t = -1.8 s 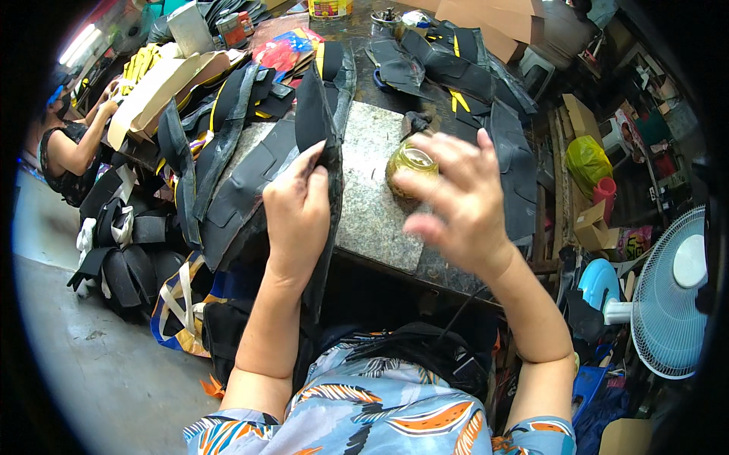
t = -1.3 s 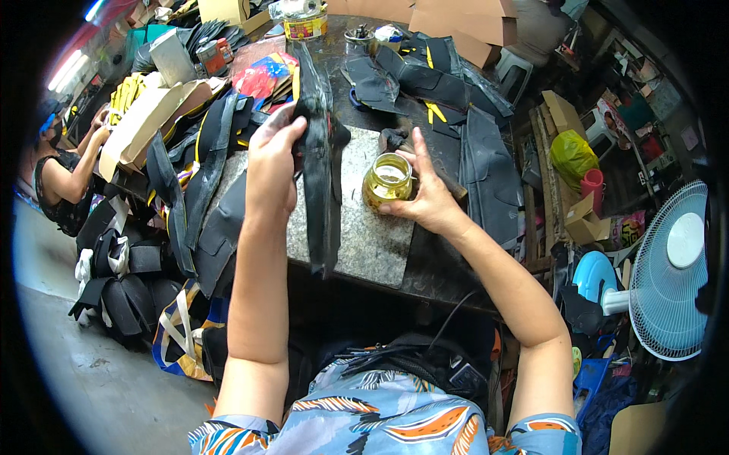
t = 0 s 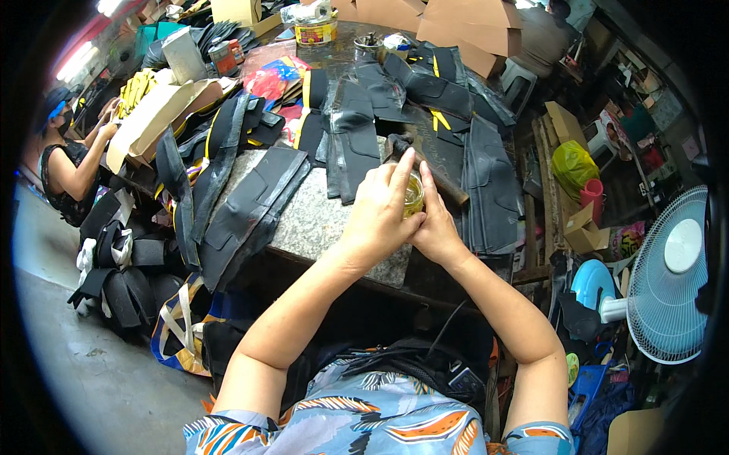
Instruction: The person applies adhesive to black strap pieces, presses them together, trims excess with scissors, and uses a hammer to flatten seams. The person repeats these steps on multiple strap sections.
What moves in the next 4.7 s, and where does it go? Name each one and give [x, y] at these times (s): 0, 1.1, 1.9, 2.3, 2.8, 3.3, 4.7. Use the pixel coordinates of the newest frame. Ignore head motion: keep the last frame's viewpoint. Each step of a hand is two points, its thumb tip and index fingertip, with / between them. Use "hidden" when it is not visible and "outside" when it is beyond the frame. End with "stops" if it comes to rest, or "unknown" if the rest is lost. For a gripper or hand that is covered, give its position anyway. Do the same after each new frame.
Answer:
glass jar of yellow adhesive: [411, 193] [419, 236] [417, 276] [398, 256] [395, 257] [392, 264] [434, 126]
left hand: [422, 217]/[411, 148] [432, 242]/[437, 196] [381, 256]/[411, 256] [398, 225]/[384, 180] [398, 226]/[394, 185] [385, 250]/[411, 223] [381, 239]/[377, 233]
right hand: [390, 231]/[427, 160] [395, 267]/[402, 201] [414, 305]/[395, 238] [385, 302]/[410, 230] [384, 305]/[409, 230] [415, 289]/[394, 223] [361, 194]/[334, 161]

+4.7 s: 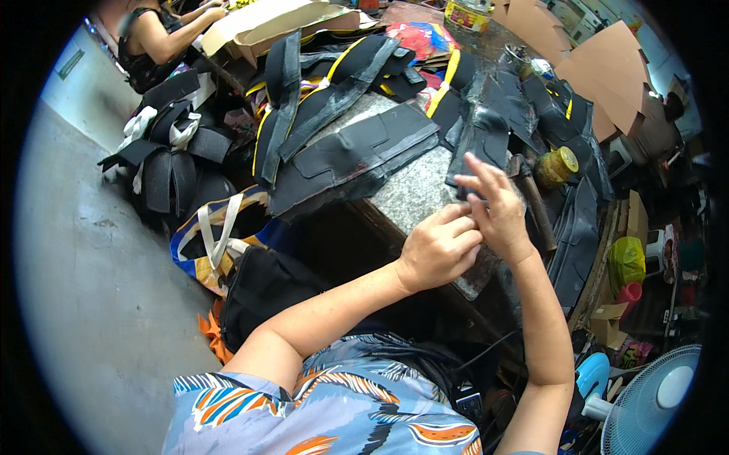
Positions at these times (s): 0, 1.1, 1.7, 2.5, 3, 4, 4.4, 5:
black strap piece with yellow trim: [355, 155] [357, 197] [423, 220] [433, 127] [418, 219] [438, 216] [445, 216] [466, 212]
wooden-handled hammer: [533, 201] [533, 201] [533, 201] [533, 201] [532, 188] [523, 260] [499, 267] [511, 253]
left hand: [475, 246]/[475, 240] [356, 214]/[359, 190] [396, 214]/[410, 205] [419, 198]/[420, 149] [432, 254]/[451, 245] [424, 247]/[437, 238] [439, 254]/[447, 247] [408, 247]/[414, 240]
right hand: [474, 195]/[471, 152] [432, 222]/[443, 217] [535, 261]/[537, 254] [522, 243]/[526, 218] [530, 204]/[541, 187] [520, 279]/[534, 249] [498, 281]/[509, 250] [508, 273]/[520, 244]

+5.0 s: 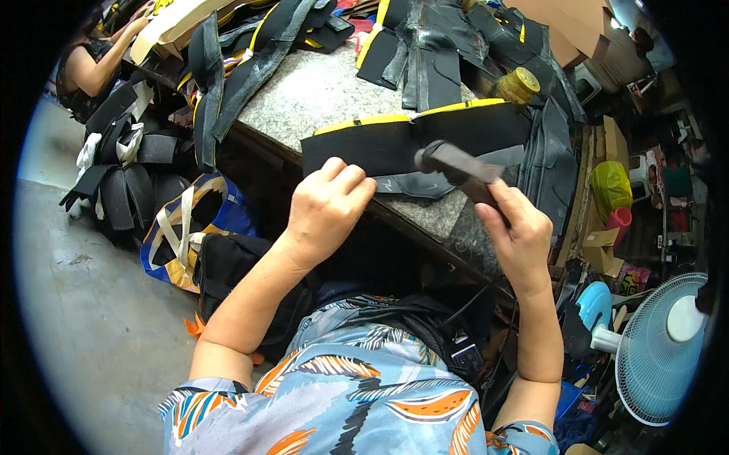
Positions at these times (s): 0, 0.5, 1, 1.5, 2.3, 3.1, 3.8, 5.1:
black strap piece with yellow trim: [416, 148] [421, 150] [428, 140] [434, 139] [432, 140] [407, 176] [423, 222] [417, 207]
wooden-handled hammer: [476, 184] [490, 172] [430, 183] [414, 185] [555, 167] [511, 136] [509, 149] [509, 149]
left hand: [361, 198]/[365, 189] [368, 198]/[373, 191] [365, 207]/[359, 165] [338, 192]/[341, 156] [441, 199]/[450, 167] [362, 201]/[388, 179] [397, 211]/[407, 175] [386, 185]/[401, 177]
right hand: [477, 207]/[485, 173] [477, 198]/[488, 161] [437, 204]/[438, 167] [423, 209]/[426, 171] [555, 185]/[567, 172] [512, 153]/[519, 134] [459, 222]/[458, 199] [451, 192]/[443, 180]

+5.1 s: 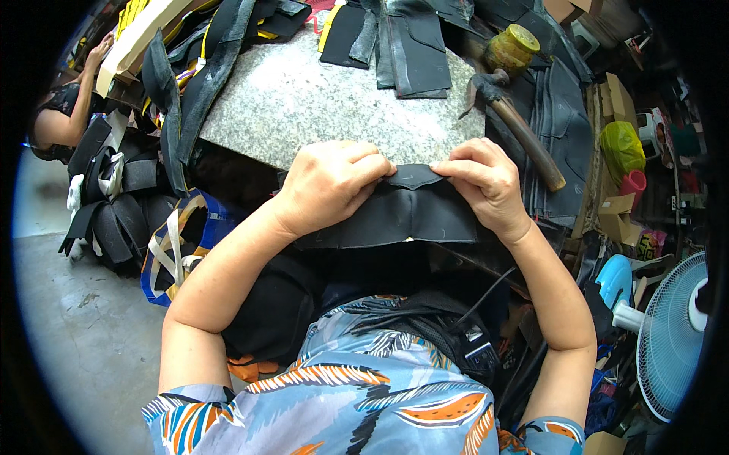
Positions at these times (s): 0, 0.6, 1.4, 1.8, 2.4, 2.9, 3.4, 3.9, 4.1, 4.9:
black strap piece with yellow trim: [408, 206] [397, 203] [403, 208] [401, 208] [398, 212] [400, 217] [406, 222] [416, 233] [419, 244] [401, 177]
left hand: [371, 181]/[386, 171] [378, 176]/[391, 165] [371, 182]/[379, 168] [365, 192]/[376, 178] [364, 195]/[371, 181] [370, 194]/[375, 195] [399, 183]/[399, 169] [410, 202]/[407, 186] [412, 219]/[413, 201] [416, 218]/[411, 211]
right hand: [448, 180]/[437, 168] [424, 226]/[412, 198] [447, 187]/[433, 175] [446, 188]/[431, 177] [448, 193]/[430, 185] [417, 182]/[427, 182] [441, 199]/[452, 192] [437, 212]/[444, 195] [445, 220]/[447, 208] [447, 210]/[458, 203]

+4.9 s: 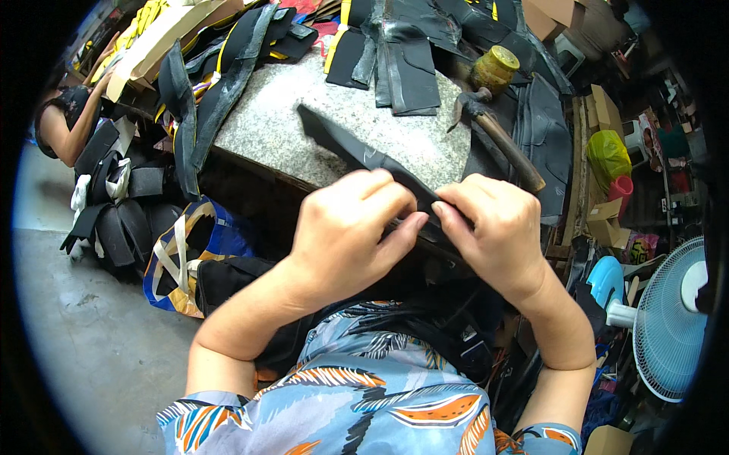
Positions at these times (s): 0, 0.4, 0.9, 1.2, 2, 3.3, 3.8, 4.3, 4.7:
black strap piece with yellow trim: [399, 176] [382, 164] [404, 186] [409, 204] [439, 221] [398, 198] [400, 191] [398, 195] [394, 194]
left hand: [412, 212]/[407, 207] [400, 200]/[395, 218] [403, 231]/[390, 221] [397, 219]/[387, 215] [399, 232]/[424, 176] [369, 195]/[386, 180] [378, 192]/[376, 184] [375, 183]/[369, 180] [364, 181]/[355, 178]
right hand: [438, 207]/[447, 201] [406, 224]/[409, 200] [412, 243]/[403, 206] [412, 241]/[407, 208] [482, 226]/[442, 191] [424, 229]/[415, 195] [419, 236]/[412, 197] stops

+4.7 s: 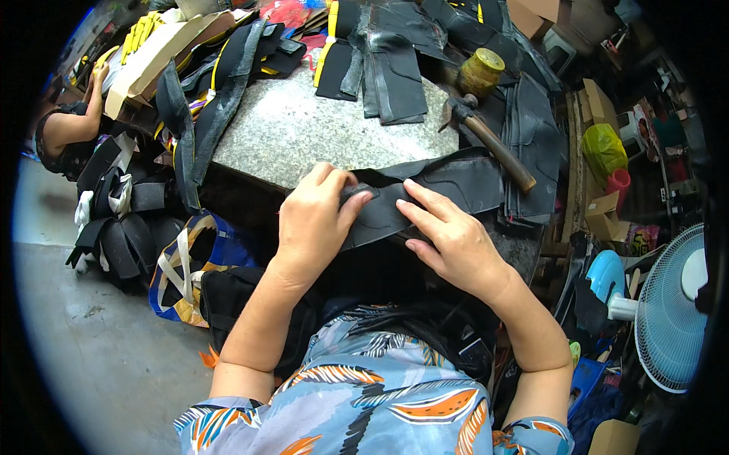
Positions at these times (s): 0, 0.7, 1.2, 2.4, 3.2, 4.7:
black strap piece with yellow trim: [385, 201] [385, 206] [407, 203] [376, 189] [426, 242] [421, 236]
left hand: [355, 190]/[347, 188] [337, 172]/[334, 171] [377, 182]/[380, 169] [343, 210]/[358, 198] [397, 239]/[398, 244] [370, 197]/[373, 214]
right hand: [415, 244]/[402, 201] [414, 251]/[404, 208] [441, 182]/[425, 150] [431, 229]/[439, 191] [431, 232]/[419, 217] [443, 240]/[433, 219]

